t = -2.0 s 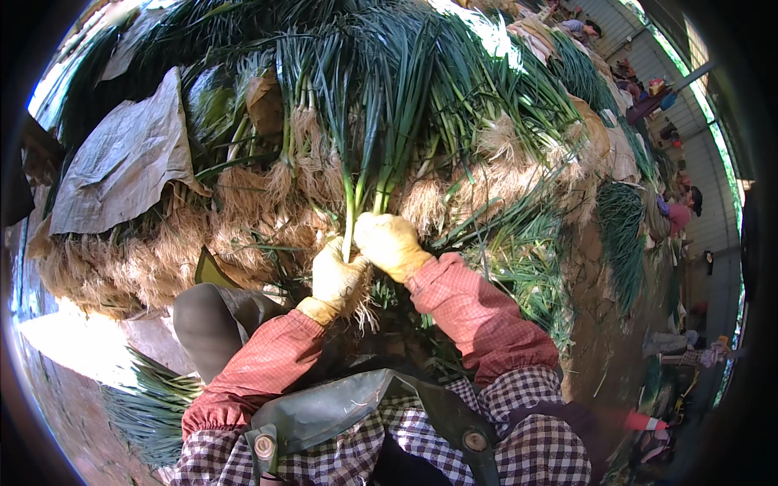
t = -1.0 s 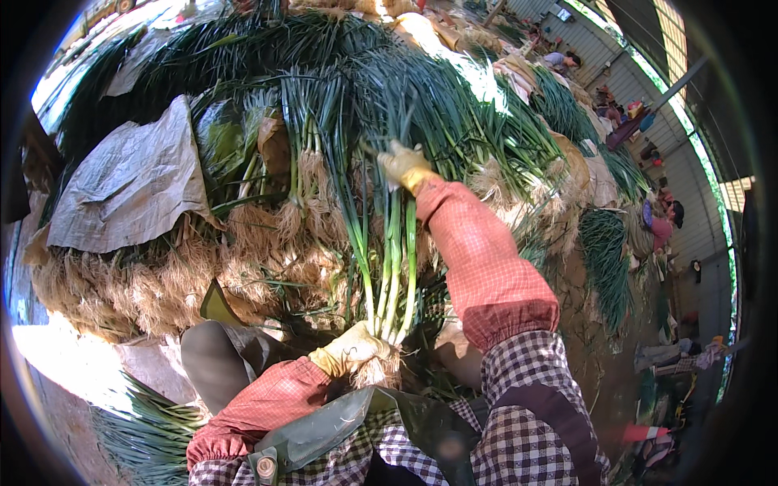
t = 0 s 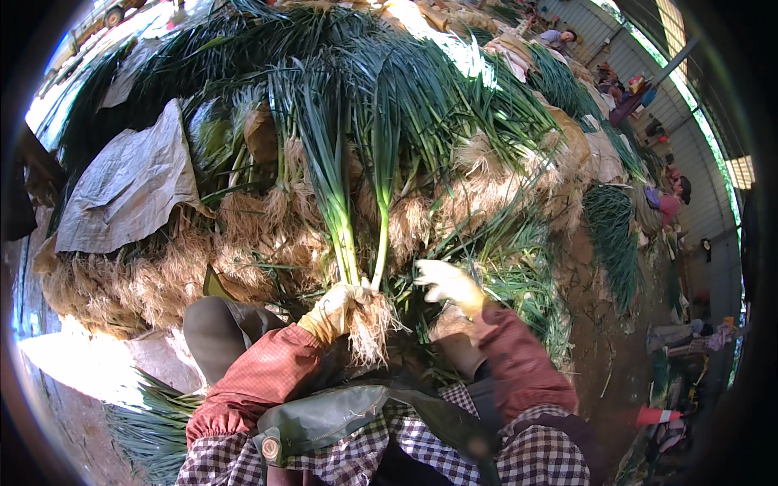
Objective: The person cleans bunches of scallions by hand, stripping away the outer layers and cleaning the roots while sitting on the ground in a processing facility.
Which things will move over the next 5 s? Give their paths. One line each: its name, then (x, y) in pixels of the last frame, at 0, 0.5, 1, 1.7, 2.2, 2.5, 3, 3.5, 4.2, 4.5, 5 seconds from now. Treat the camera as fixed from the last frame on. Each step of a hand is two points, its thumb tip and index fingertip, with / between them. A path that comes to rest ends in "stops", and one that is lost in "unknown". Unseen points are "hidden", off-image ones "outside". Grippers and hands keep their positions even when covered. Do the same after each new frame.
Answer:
bunch of scallions: (353, 207) (331, 203) (311, 181) (312, 199) (315, 200) (303, 201) (318, 198) (304, 199) (310, 206) (321, 201) (318, 211)
left hand: (371, 295)/(375, 286) (364, 282)/(362, 278) (349, 265)/(346, 260) (349, 268)/(346, 264) (341, 266)/(340, 258) (336, 253)/(341, 245) (343, 264)/(342, 257) (335, 274)/(334, 256) (342, 278)/(343, 266) stops
right hand: (433, 272)/(428, 271) (384, 199)/(389, 188) (425, 164)/(427, 160) (414, 198)/(423, 189) (417, 204)/(434, 202) (399, 199)/(405, 191) (384, 216)/(382, 220) (321, 236)/(322, 224) (350, 216)/(335, 218) (351, 215)/(332, 217) (363, 202)/(345, 210)

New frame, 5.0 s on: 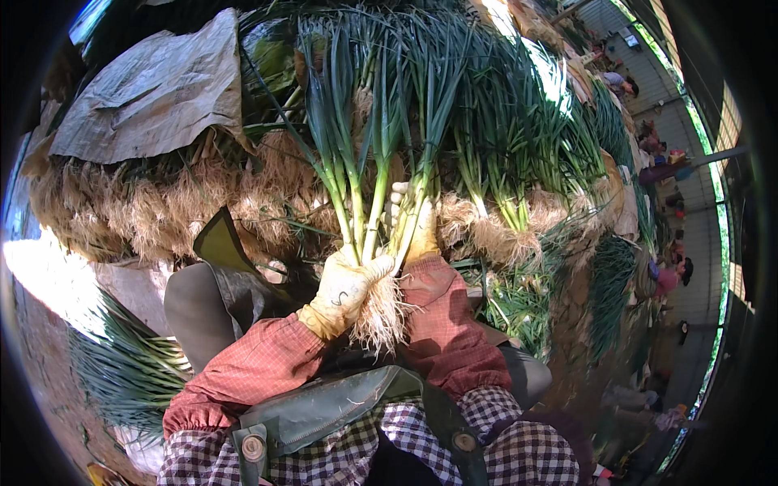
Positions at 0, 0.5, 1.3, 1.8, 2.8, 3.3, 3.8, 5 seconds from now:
left hand: (390, 262)/(386, 251) (389, 286)/(387, 270) (382, 264)/(378, 240) (385, 263)/(378, 241) (372, 250)/(367, 235) (374, 264)/(375, 228) (380, 264)/(386, 242) (386, 280)/(391, 271)
right hand: (420, 185)/(399, 187) (384, 251)/(371, 251) (384, 210)/(384, 219) (378, 222)/(385, 224) (378, 290)/(370, 290) (375, 286)/(375, 287) (382, 215)/(378, 217) (387, 217)/(384, 216)

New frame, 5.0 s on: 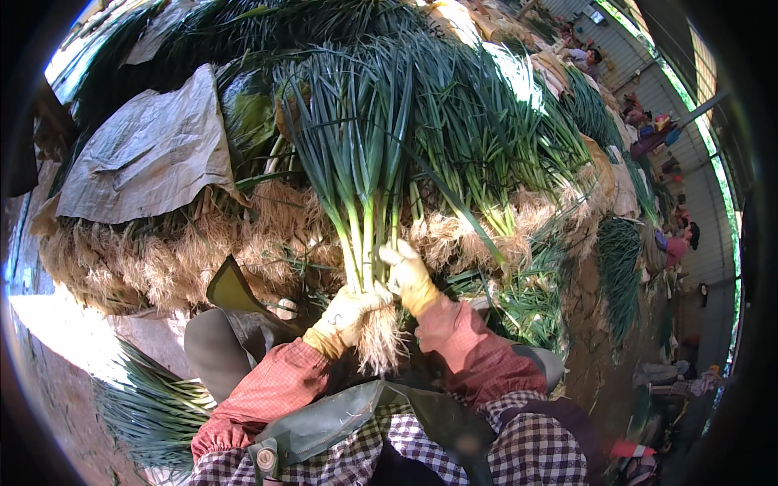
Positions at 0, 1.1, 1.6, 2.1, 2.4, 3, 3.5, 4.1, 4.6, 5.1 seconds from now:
bunch of scallions: (363, 204) (358, 213) (362, 211) (374, 211) (342, 205) (344, 207) (336, 210) (359, 208) (346, 217) (339, 212)
left hand: (384, 301)/(388, 292) (384, 317)/(395, 297) (381, 329)/(395, 310) (386, 329)/(395, 313) (339, 325)/(351, 292) (381, 289)/(388, 272) (376, 287)/(370, 267) (380, 291)/(387, 272) (374, 288)/(375, 280) (369, 288)/(372, 276)
right hand: (379, 243)/(377, 243) (489, 96)/(487, 98) (400, 137)/(396, 132) (402, 173)/(393, 182) (600, 129)/(585, 134) (413, 235)/(420, 236) (373, 255)/(372, 255) (396, 232)/(385, 240) (391, 264)/(376, 269) (380, 251)/(372, 248)

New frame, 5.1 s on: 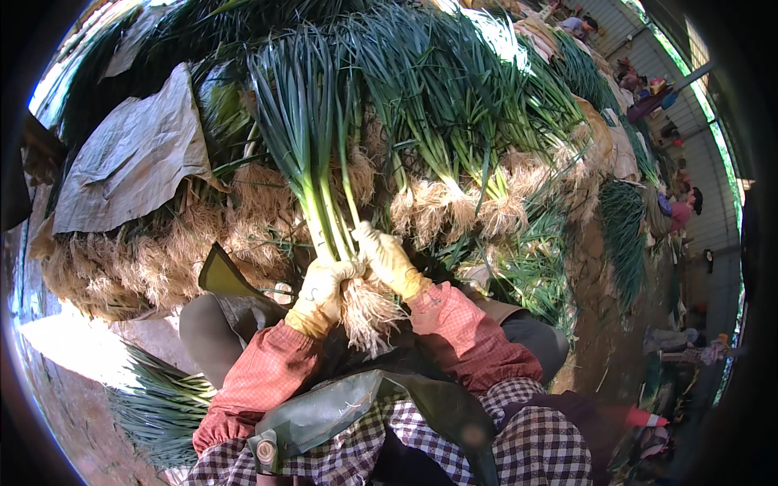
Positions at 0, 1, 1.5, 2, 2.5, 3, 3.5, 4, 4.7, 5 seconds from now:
bunch of scallions: (322, 188) (328, 178) (335, 180) (335, 183) (342, 190) (357, 194) (346, 188) (333, 191) (344, 186) (338, 182)
left hand: (358, 264)/(361, 251) (373, 253)/(370, 245) (366, 243)/(370, 237) (345, 281)/(371, 268) (370, 274)/(373, 266) (381, 271)/(387, 261) (382, 268)/(390, 258) (364, 271)/(368, 263) (367, 261)/(374, 254) (359, 266)/(368, 258)
right hand: (369, 224)/(361, 223) (374, 218)/(381, 223) (609, 159)/(594, 147) (396, 93)/(389, 91) (377, 225)/(371, 221) (381, 240)/(382, 238) (475, 253)/(466, 253) (377, 227)/(371, 233) (521, 277)/(529, 275) (381, 169)/(364, 187)

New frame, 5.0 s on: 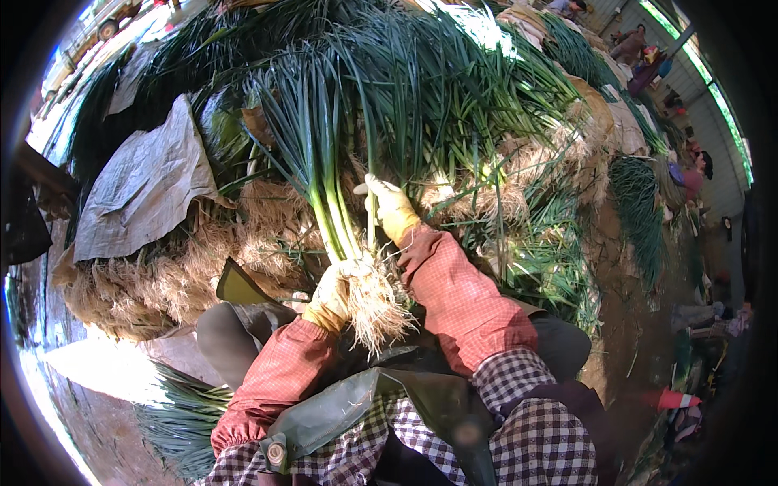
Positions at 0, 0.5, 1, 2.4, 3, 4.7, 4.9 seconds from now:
bunch of scallions: (331, 192) (336, 200) (336, 203) (319, 189) (343, 202) (338, 208) (356, 197)
left hand: (358, 268)/(366, 260) (372, 265)/(375, 257) (368, 271)/(376, 263) (333, 257)/(345, 243) (368, 278)/(376, 271) (368, 276)/(372, 270) (383, 280)/(389, 270)
right hand: (371, 174)/(357, 193) (417, 262)/(405, 267) (399, 199)/(385, 203) (694, 136)/(695, 139) (373, 232)/(375, 229) (400, 249)/(408, 225) (401, 163)/(404, 148)

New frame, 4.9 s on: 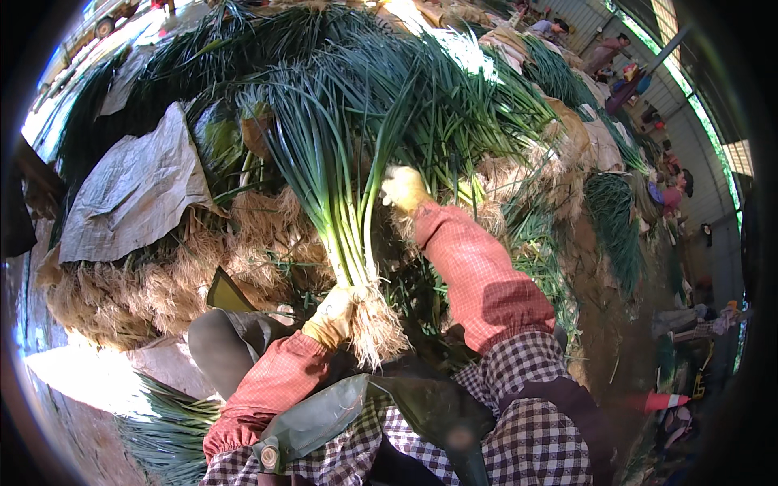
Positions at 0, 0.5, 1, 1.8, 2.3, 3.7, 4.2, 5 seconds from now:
bunch of scallions: (342, 213) (261, 199) (332, 220) (324, 208) (314, 212) (309, 211) (330, 208) (334, 209)
left hand: (367, 291)/(373, 281) (276, 280)/(282, 242) (364, 302)/(366, 292) (351, 277)/(353, 269) (347, 281)/(350, 267) (336, 277)/(340, 271) (349, 275)/(356, 268) (355, 278)/(359, 271)
right hand: (383, 182)/(386, 168) (645, 183)/(640, 183) (387, 236)/(385, 237) (364, 233)/(361, 238) (402, 190)/(402, 193) (358, 246)/(362, 246) (369, 236)/(370, 241) (372, 240)/(370, 244)

